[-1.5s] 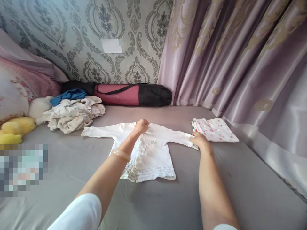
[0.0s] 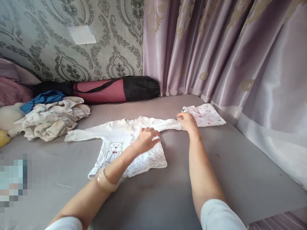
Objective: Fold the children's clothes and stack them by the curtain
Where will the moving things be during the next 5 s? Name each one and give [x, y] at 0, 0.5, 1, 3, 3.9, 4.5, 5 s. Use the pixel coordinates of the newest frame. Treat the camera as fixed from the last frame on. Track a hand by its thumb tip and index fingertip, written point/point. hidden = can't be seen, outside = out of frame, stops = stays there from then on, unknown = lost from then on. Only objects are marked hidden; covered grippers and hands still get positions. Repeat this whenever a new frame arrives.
left hand: [160, 139]/[158, 138] [162, 164]/[166, 165] [161, 166]/[167, 165] [161, 128]/[154, 120] [83, 134]/[82, 142] [79, 139]/[77, 139] unknown
right hand: [179, 119]/[176, 117] [162, 129]/[157, 130] [165, 128]/[157, 129] [185, 114]/[185, 115] [174, 107]/[177, 107] [141, 108]/[142, 104] [120, 122]/[126, 115]

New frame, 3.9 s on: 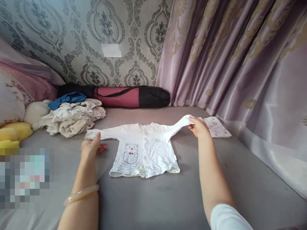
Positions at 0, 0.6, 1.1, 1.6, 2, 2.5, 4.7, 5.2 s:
right hand: [187, 117]/[190, 117] [159, 116]/[158, 112] [138, 126]/[142, 120] [161, 128]/[158, 127] [158, 129]/[158, 126] [156, 132]/[157, 126] [141, 133]/[145, 126] [152, 131]/[159, 126]

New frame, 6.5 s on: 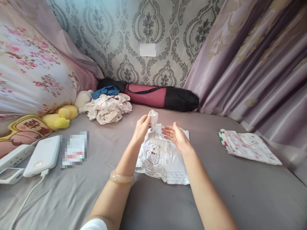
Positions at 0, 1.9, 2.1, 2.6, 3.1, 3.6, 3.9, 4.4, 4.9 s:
left hand: [153, 116]/[154, 118] [151, 135]/[151, 131] [151, 134]/[151, 131] [155, 138]/[155, 130] [153, 150]/[155, 146] [148, 141]/[147, 144] [149, 140]/[148, 144] [150, 142]/[150, 142] [153, 142]/[153, 139]

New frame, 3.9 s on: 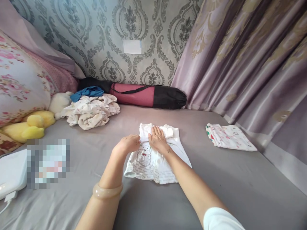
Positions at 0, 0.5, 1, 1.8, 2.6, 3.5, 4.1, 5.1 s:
white baby shirt with bear print: [157, 153] [157, 153] [159, 152] [161, 153] [160, 153] [162, 133] stops
left hand: [139, 142]/[139, 145] [140, 143]/[141, 143] [143, 143]/[143, 140] [135, 175]/[135, 154] [122, 174]/[134, 165] [143, 122]/[143, 124] [145, 127]/[143, 128] [142, 124]/[142, 128]
right hand: [150, 133]/[153, 127] [160, 134]/[165, 127] [184, 139]/[184, 132] [194, 182]/[186, 168] [199, 176]/[186, 169] [185, 128]/[183, 130] [181, 133]/[180, 127] [180, 130]/[179, 130]

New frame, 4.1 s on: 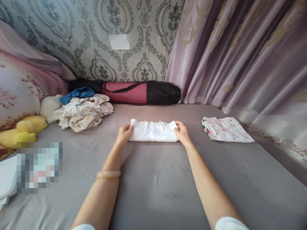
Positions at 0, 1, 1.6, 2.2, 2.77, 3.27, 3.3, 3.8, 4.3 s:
left hand: [137, 125]/[135, 126] [134, 123]/[135, 126] [149, 126]/[149, 120] [145, 128]/[145, 124] [142, 129]/[141, 125] [152, 131]/[151, 124] [153, 132]/[150, 125] [143, 129]/[138, 124] [128, 127]/[127, 129]
right hand: [175, 128]/[174, 122] [174, 125]/[173, 125] [154, 128]/[154, 121] [157, 127]/[157, 122] [164, 130]/[165, 125] [156, 133]/[155, 125] [155, 133]/[155, 126] [163, 131]/[164, 125] [178, 129]/[177, 133]

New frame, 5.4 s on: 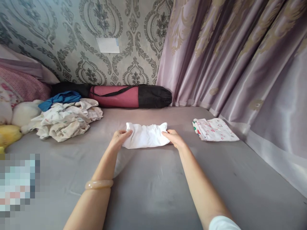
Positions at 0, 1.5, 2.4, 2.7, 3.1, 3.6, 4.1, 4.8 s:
white baby shirt with bear print: [146, 136] [155, 133] [197, 146] [225, 141] [223, 131] [215, 131] [213, 130] [217, 129]
left hand: [132, 131]/[131, 135] [144, 132]/[144, 130] [168, 141]/[175, 147] [168, 142]/[171, 147] [164, 141]/[166, 144] [165, 142]/[167, 144] stops
right hand: [161, 134]/[163, 135] [166, 131]/[166, 128] [209, 144]/[210, 134] [237, 141]/[239, 131] [231, 128]/[235, 121] [225, 129]/[227, 126] [227, 134]/[236, 129] [206, 129]/[204, 125]

